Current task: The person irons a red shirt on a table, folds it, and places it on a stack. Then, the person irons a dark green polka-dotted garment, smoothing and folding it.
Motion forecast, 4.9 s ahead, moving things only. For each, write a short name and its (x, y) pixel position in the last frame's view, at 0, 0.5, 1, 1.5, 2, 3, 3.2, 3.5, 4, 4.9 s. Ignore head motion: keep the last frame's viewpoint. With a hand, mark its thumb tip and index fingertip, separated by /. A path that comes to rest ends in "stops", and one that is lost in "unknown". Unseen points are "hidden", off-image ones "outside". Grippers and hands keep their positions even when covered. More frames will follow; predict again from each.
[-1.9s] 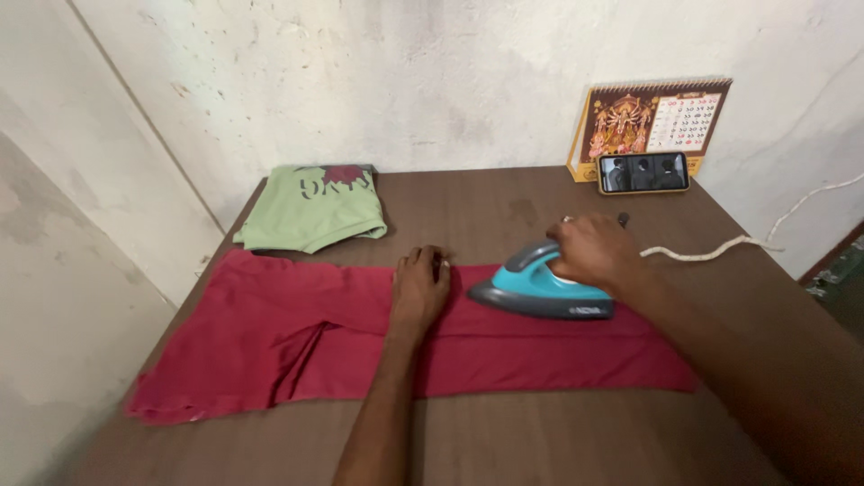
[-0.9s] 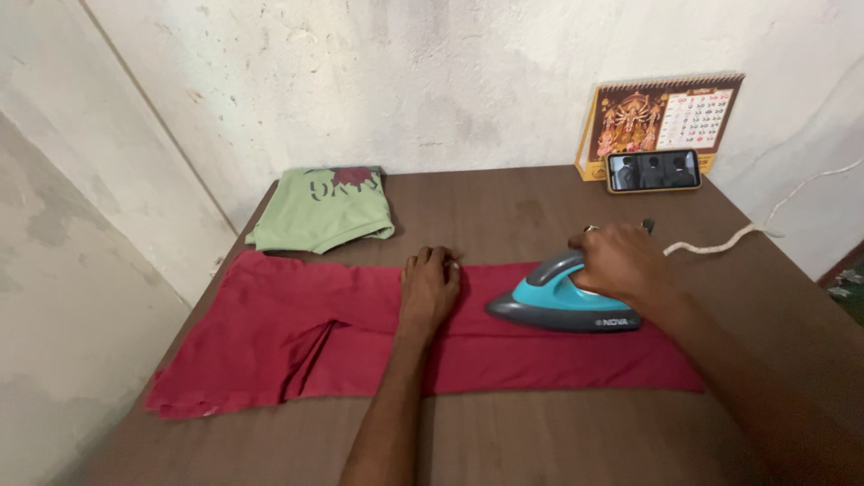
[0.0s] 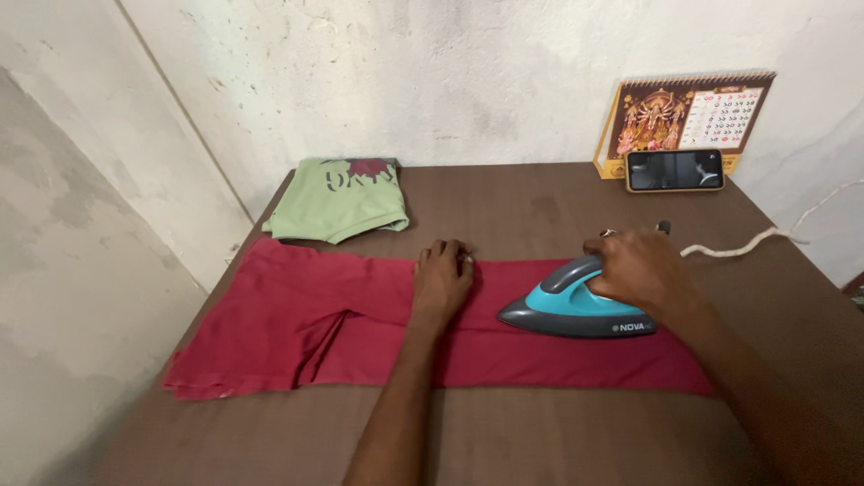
teal and grey iron: (578, 305) (574, 297) (570, 281) (574, 299) (573, 279) (574, 278) (573, 279) (579, 311) (574, 292) (574, 282)
right hand: (588, 275)/(592, 259) (592, 265)/(590, 247) (597, 252)/(602, 246) (580, 266)/(584, 245) (601, 247)/(607, 246) (600, 249)/(606, 247) (601, 254)/(607, 250) (601, 277)/(585, 259) (590, 263)/(586, 239) (599, 254)/(599, 246)

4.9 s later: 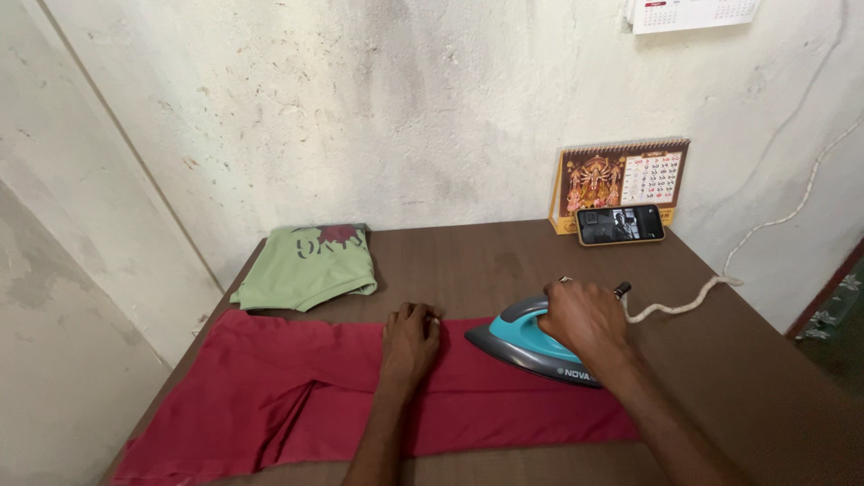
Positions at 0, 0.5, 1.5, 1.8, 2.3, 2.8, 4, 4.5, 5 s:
teal and grey iron: (536, 342) (543, 365) (542, 363) (538, 345) (536, 341) (542, 366) (537, 365) stops
right hand: (555, 313)/(556, 305) (562, 335)/(546, 317) (541, 331)/(550, 316) (553, 316)/(557, 308) (553, 312)/(559, 307) (558, 335)/(540, 311) (542, 334)/(543, 313) stops

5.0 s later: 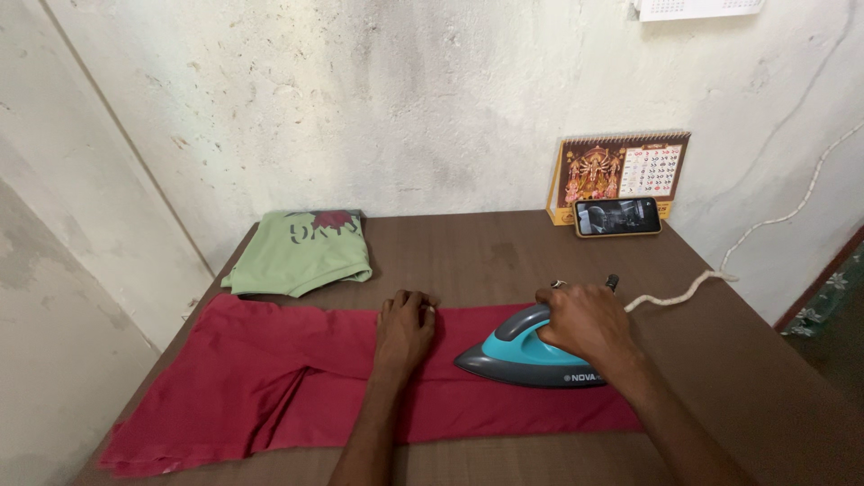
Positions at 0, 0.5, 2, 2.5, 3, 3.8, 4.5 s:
teal and grey iron: (531, 352) (532, 350) (536, 370) (481, 352) (415, 348) (336, 359) (269, 339)
left hand: (430, 309)/(429, 302) (432, 309)/(429, 303) (431, 309)/(428, 303) (366, 273)/(367, 265) (228, 361)/(211, 349) (208, 379)/(191, 368) (200, 377)/(181, 357)
right hand: (540, 324)/(542, 303) (544, 321)/(543, 300) (557, 337)/(536, 313) (488, 320)/(490, 308) (429, 317)/(427, 306) (348, 321)/(351, 314) (278, 306)/(281, 300)

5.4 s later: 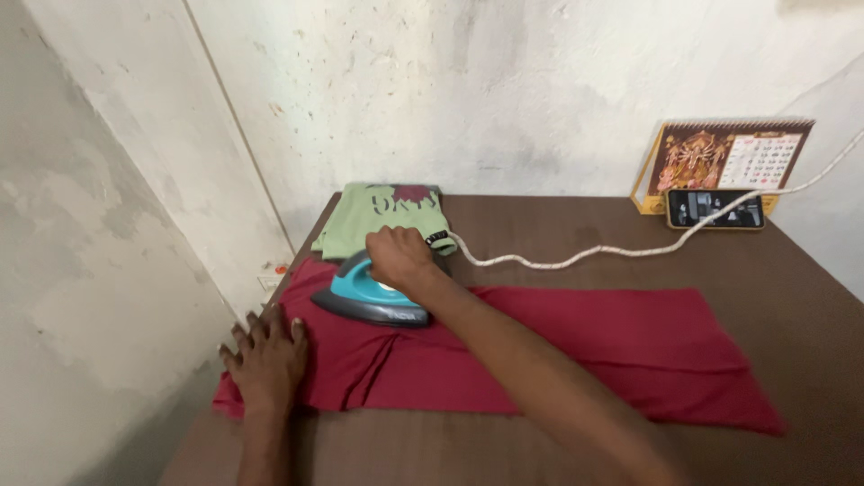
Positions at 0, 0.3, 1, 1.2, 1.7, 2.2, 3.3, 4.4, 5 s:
teal and grey iron: (373, 294) (452, 311) (709, 299) (735, 288) (805, 268) (792, 258) stops
red shirt: (466, 350) (466, 350) (466, 350) (466, 350) (466, 350) (466, 350) (433, 342) stops
left hand: (297, 323)/(269, 306) (292, 321)/(260, 307) (481, 310)/(464, 273) (504, 312)/(482, 277) (503, 315)/(485, 279) (501, 314)/(482, 278) (525, 282)/(537, 285) (496, 293)/(491, 299) (475, 288)/(475, 295)
right hand: (381, 267)/(385, 257) (463, 282)/(468, 271) (720, 273)/(732, 254) (765, 266)/(780, 262) (829, 272)/(820, 272) (789, 290)/(838, 295) (612, 283)/(622, 269) (598, 299)/(605, 281) (535, 341)/(538, 289)

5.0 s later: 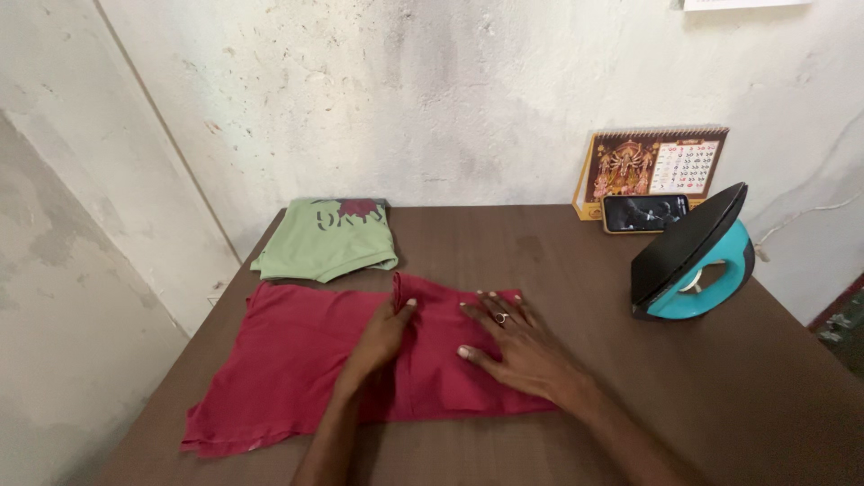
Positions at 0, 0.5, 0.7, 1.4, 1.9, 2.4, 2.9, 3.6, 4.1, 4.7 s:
teal and grey iron: (697, 261) (697, 261) (697, 261) (697, 261) (697, 261) (697, 261) (694, 261) (596, 285) (493, 326) (495, 338)
red shirt: (371, 358) (371, 357) (370, 355) (397, 334) stops
left hand: (411, 304)/(414, 311) (398, 294)/(386, 276) (447, 321)/(438, 302) (475, 315)/(470, 282) (466, 324)/(450, 285) (457, 326)/(444, 288) (454, 327)/(443, 289) (423, 301)/(420, 286) (408, 304)/(400, 290) (408, 304)/(396, 288)
right hand: (462, 355)/(467, 302) (460, 364)/(464, 312) (461, 361)/(467, 310) (502, 319)/(494, 283) (520, 309)/(518, 284) (665, 271)/(663, 256) (713, 267)/(740, 259) (614, 254)/(611, 234) (509, 289)/(510, 279) (505, 306)/(505, 290)

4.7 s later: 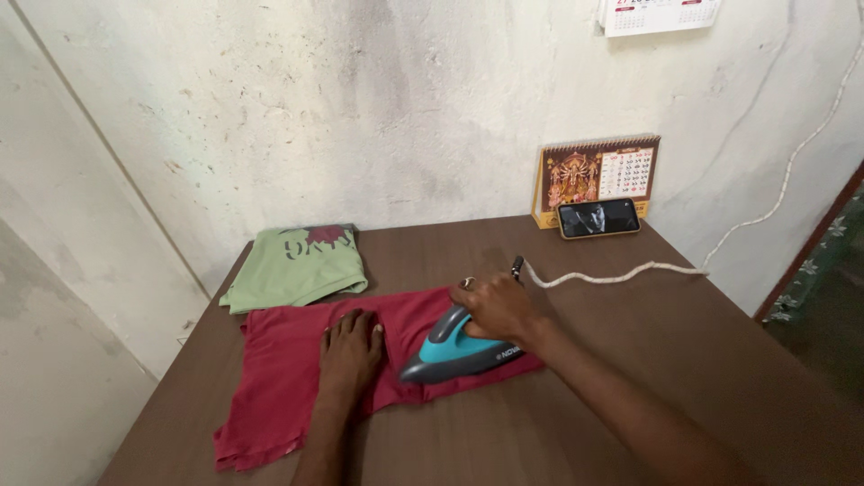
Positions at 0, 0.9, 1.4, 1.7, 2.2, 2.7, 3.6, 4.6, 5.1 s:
teal and grey iron: (462, 350) (460, 354) (460, 354) (453, 336) (449, 332) (453, 336) (460, 345) (458, 342) (449, 334)
right hand: (467, 318)/(467, 302) (472, 315)/(465, 303) (470, 313)/(466, 304) (466, 303)/(464, 291) (461, 301)/(458, 290) (464, 308)/(460, 298) (465, 320)/(465, 307) (462, 315)/(465, 305) (461, 303)/(459, 295)

